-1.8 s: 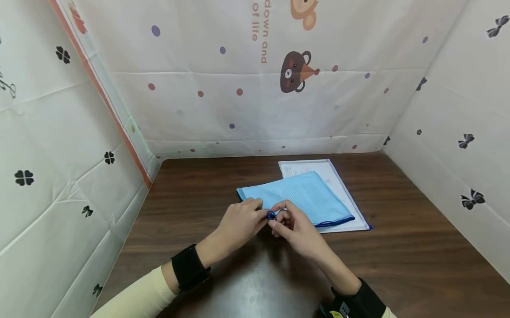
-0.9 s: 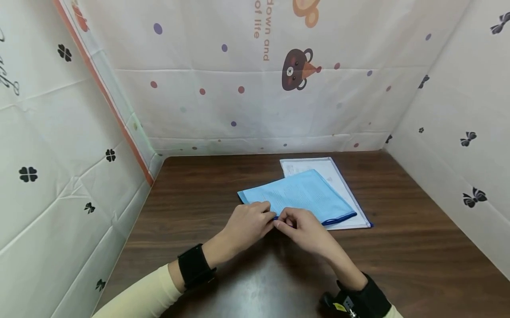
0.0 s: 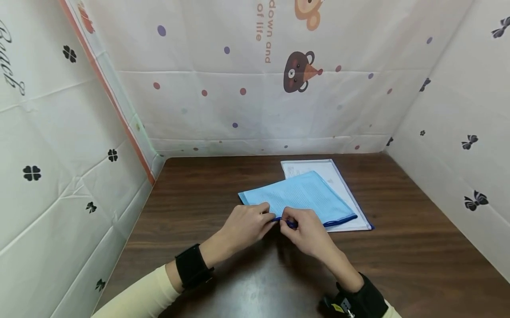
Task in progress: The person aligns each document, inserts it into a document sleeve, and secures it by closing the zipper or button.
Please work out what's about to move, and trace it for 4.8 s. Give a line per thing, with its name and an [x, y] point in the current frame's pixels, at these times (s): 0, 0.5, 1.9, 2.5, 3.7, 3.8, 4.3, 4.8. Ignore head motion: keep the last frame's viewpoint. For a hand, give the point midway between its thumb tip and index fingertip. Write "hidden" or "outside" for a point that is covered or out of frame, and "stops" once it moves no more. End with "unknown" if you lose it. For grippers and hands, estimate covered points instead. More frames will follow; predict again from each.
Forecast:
light blue zippered document pouch: [300, 198] [299, 198] [291, 191] [286, 199] [327, 192] [321, 188] [306, 189] [306, 189]
left hand: [276, 223] [273, 224] [271, 169] [269, 170] [283, 180] [283, 177] [278, 173] [276, 172]
right hand: [283, 228] [282, 228] [280, 173] [286, 176] [283, 166] [286, 164] [287, 163] [292, 161]

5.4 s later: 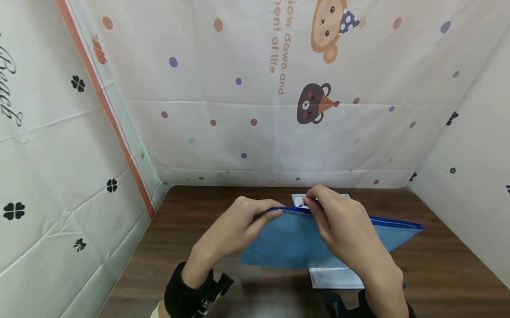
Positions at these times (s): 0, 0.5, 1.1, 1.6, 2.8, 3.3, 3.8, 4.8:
light blue zippered document pouch: [324, 239] [322, 240] [320, 239] [317, 238] [312, 234] [309, 233] [305, 228] [291, 221]
left hand: [286, 216] [285, 215] [283, 212] [280, 209] [272, 201] [268, 198] [262, 189] [245, 177]
right hand: [309, 204] [312, 204] [314, 204] [314, 204] [319, 203] stops

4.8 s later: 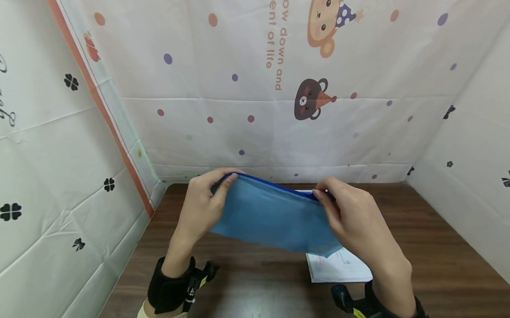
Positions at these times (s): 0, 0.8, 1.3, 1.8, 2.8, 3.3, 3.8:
light blue zippered document pouch: [288, 218] [277, 214] [271, 210] [265, 205] [250, 197] [244, 189] [299, 188]
left hand: [242, 175] [226, 166] [215, 163] [206, 160] [183, 156] [191, 158] [268, 187]
right hand: [318, 198] [317, 198] [319, 198] [325, 196] [356, 176] [339, 175] [323, 176]

